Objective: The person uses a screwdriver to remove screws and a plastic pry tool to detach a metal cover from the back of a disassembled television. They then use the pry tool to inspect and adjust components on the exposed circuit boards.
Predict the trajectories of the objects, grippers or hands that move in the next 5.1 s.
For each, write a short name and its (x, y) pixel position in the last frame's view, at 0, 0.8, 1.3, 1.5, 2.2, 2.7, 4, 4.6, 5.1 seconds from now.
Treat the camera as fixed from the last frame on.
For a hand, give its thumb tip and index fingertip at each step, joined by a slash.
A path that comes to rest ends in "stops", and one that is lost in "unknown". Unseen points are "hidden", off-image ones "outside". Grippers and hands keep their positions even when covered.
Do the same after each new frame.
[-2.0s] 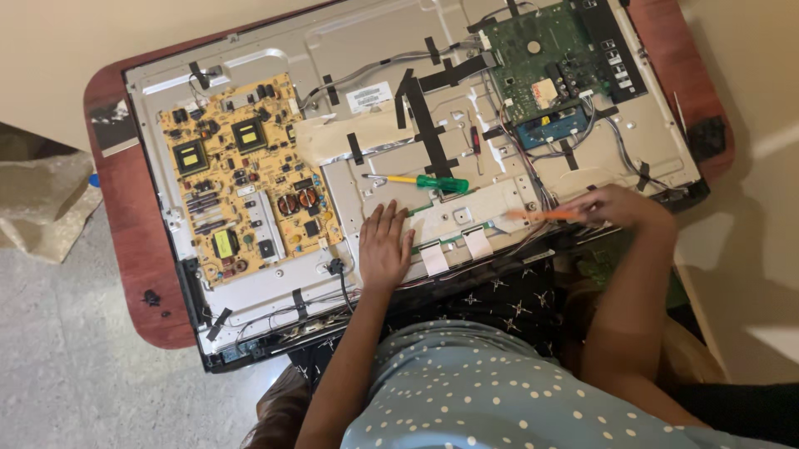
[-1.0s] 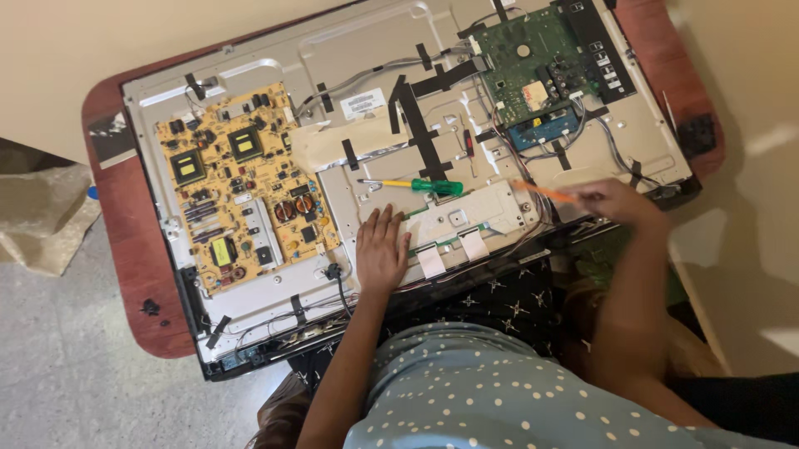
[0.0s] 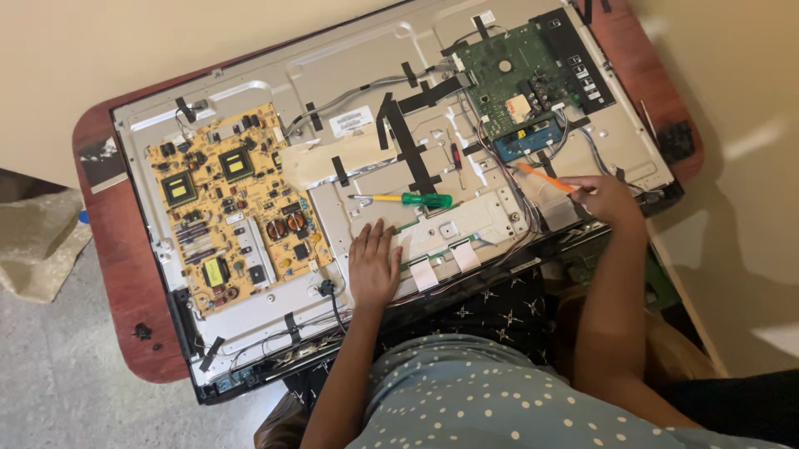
orange plastic brush tool: (549, 180) (621, 199) (640, 204) (663, 171) (625, 136) (600, 125) (494, 165) (408, 187) (374, 224)
green-handled screwdriver: (409, 200) (409, 200) (409, 200) (409, 200) (409, 200) (409, 200) (409, 200) (409, 200) (360, 222)
left hand: (397, 247)/(389, 228) (397, 245)/(391, 226) (397, 245)/(390, 227) (399, 245)/(392, 226) (398, 246)/(391, 227) (397, 247)/(390, 229) (396, 249)/(389, 229) (399, 248)/(391, 229) (366, 228)/(375, 227)
right hand: (573, 196)/(563, 181) (634, 216)/(629, 202) (667, 224)/(658, 212) (675, 210)/(676, 186) (634, 159)/(635, 141) (607, 146)/(611, 128) (511, 183)/(506, 163) (426, 211)/(435, 206) (384, 255)/(394, 251)

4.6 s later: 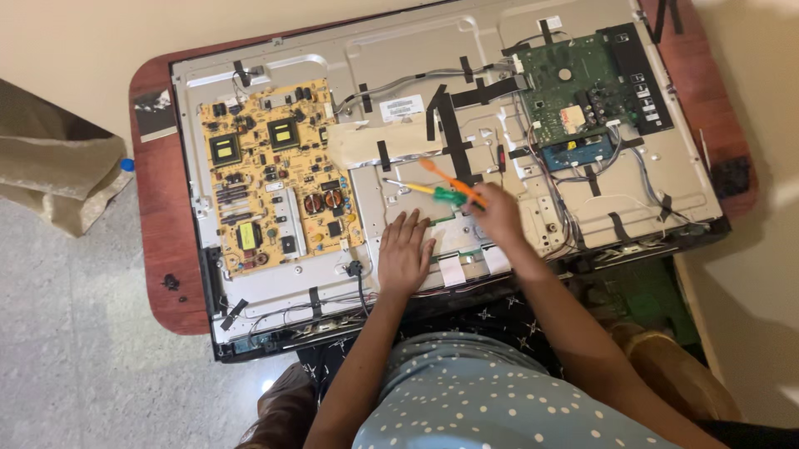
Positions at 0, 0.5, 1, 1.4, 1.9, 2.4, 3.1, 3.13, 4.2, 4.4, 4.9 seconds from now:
orange plastic brush tool: (451, 181) (415, 212) (492, 167) (505, 170) (530, 186) stops
green-handled screwdriver: (441, 193) (392, 209) (294, 212) (301, 216) (413, 220) (500, 171) (479, 181) (477, 182) (483, 183) stops
left hand: (431, 240)/(425, 220) (401, 216)/(408, 216) (296, 228)/(282, 217) (302, 234)/(289, 213) (418, 225)/(393, 197) (431, 240)/(417, 215) stops
right hand: (462, 208)/(471, 204) (414, 245)/(425, 242) (494, 194)/(490, 193) (517, 191)/(522, 178) (430, 220)/(420, 203) (485, 175)/(483, 169) (466, 188)/(469, 179) (465, 189)/(468, 181) (467, 190)/(474, 181) stops

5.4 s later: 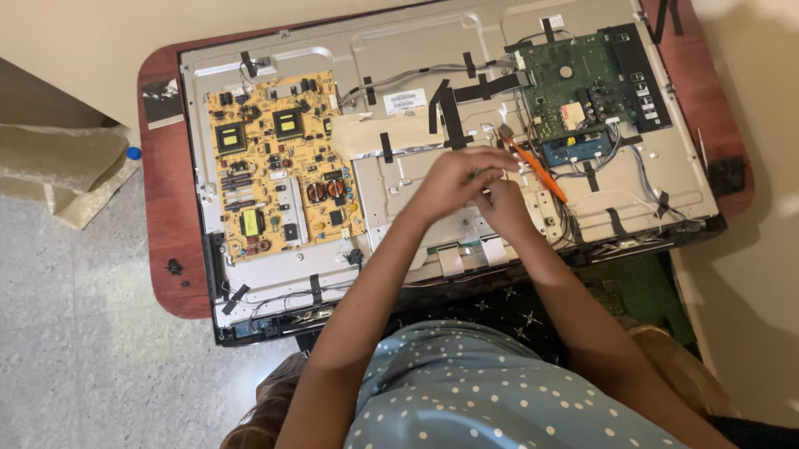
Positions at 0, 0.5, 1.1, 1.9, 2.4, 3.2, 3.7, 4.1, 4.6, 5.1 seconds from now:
left hand: (502, 173)/(519, 162) (499, 181)/(502, 161) (495, 185)/(501, 152) (486, 175)/(499, 150) (481, 171)/(491, 147) (490, 177)/(497, 156) (456, 203)/(460, 180) (466, 203)/(461, 193) (459, 198)/(460, 194) (459, 199)/(459, 194)
right hand: (473, 191)/(477, 189) (480, 187)/(482, 163) (481, 185)/(488, 159) (485, 179)/(502, 143) (482, 180)/(498, 152) (484, 186)/(500, 144) (478, 173)/(492, 154) (469, 177)/(490, 153) (484, 162)/(501, 137) (482, 162)/(496, 146)

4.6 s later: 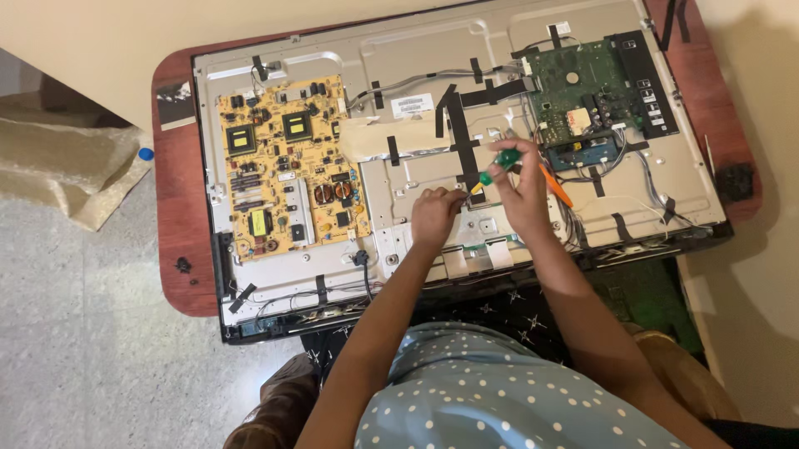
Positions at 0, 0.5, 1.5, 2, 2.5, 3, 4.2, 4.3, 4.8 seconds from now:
green-handled screwdriver: (491, 173) (489, 174) (488, 170) (486, 172) (488, 234) (483, 229) (520, 245) (522, 240) (552, 225)
left hand: (462, 201)/(463, 197) (461, 202)/(462, 197) (461, 201)/(463, 195) (462, 201)/(463, 195) (462, 200)/(462, 196) (463, 201)/(463, 198) (202, 263)/(194, 261) (205, 268)/(198, 266) (200, 266)/(204, 261)
right hand: (486, 165)/(503, 140) (484, 165)/(499, 149) (486, 162)/(498, 140) (482, 167)/(493, 143) (484, 168)/(474, 154) (479, 216)/(486, 201) (496, 210)/(492, 197) (500, 206)/(495, 192) (545, 183)/(545, 175)

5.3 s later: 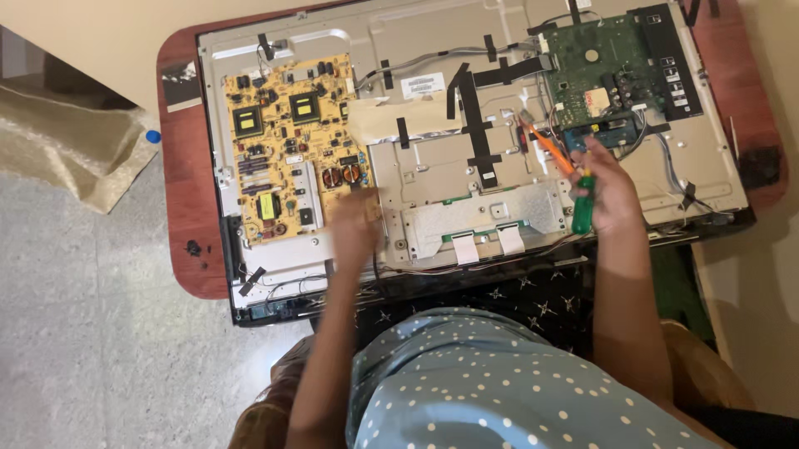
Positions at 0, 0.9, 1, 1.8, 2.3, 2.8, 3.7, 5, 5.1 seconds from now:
orange plastic brush tool: (549, 148) (549, 148) (549, 148) (549, 148) (549, 148) (549, 148) (549, 148) (558, 100) (542, 100)
green-handled screwdriver: (586, 191) (597, 218) (606, 218) hidden hidden (587, 202) hidden (517, 137) (517, 137)
long metal cover plate: (479, 216) (479, 216) (479, 216) (486, 207) (489, 208) (462, 177) (418, 150) (413, 152) (411, 151)
left hand: (383, 206)/(379, 191) (462, 232)/(457, 198) (461, 232)/(459, 200) (459, 226)/(456, 200) (465, 229)/(462, 210) (440, 203)/(424, 182) (394, 175)/(373, 147) stops
right hand: (584, 156)/(587, 136) (578, 169)/(577, 154) (588, 168)/(589, 152) (570, 203)/(576, 185) (568, 201)/(579, 191) (554, 154)/(556, 152) (503, 135)/(496, 102) (553, 144)/(555, 123) (530, 148)/(536, 124)

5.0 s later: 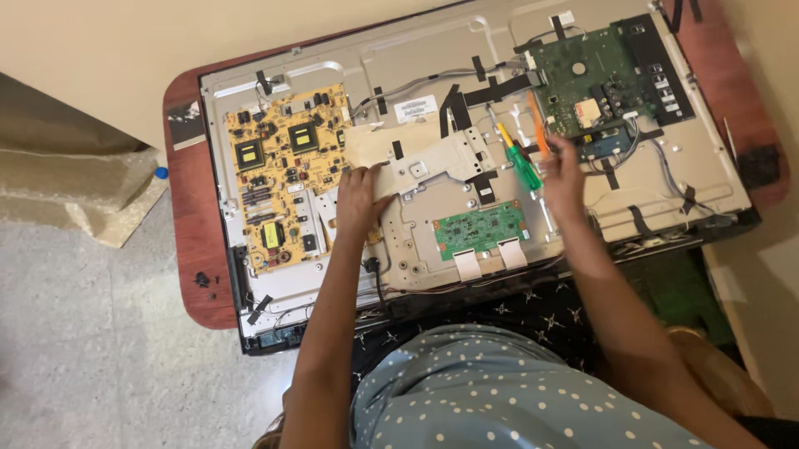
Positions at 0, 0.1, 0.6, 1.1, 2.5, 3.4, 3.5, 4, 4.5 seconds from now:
orange plastic brush tool: (539, 128) (522, 130) (450, 158) (494, 141) (430, 176) (349, 220) (347, 207) (363, 226) (365, 224)
long metal cover plate: (411, 173) (409, 173) (419, 154) stops
left hand: (392, 199)/(376, 165) (391, 198)/(376, 168) (403, 179)/(390, 149) (383, 195)/(340, 164) (379, 213)/(329, 178) stops
right hand: (549, 160)/(550, 138) (527, 164)/(531, 141) (470, 187)/(460, 158) (502, 181)/(497, 149) (479, 201)/(458, 174) (393, 222)/(374, 213) (396, 216)/(375, 203) (424, 242)/(396, 218) (418, 244)/(393, 222)

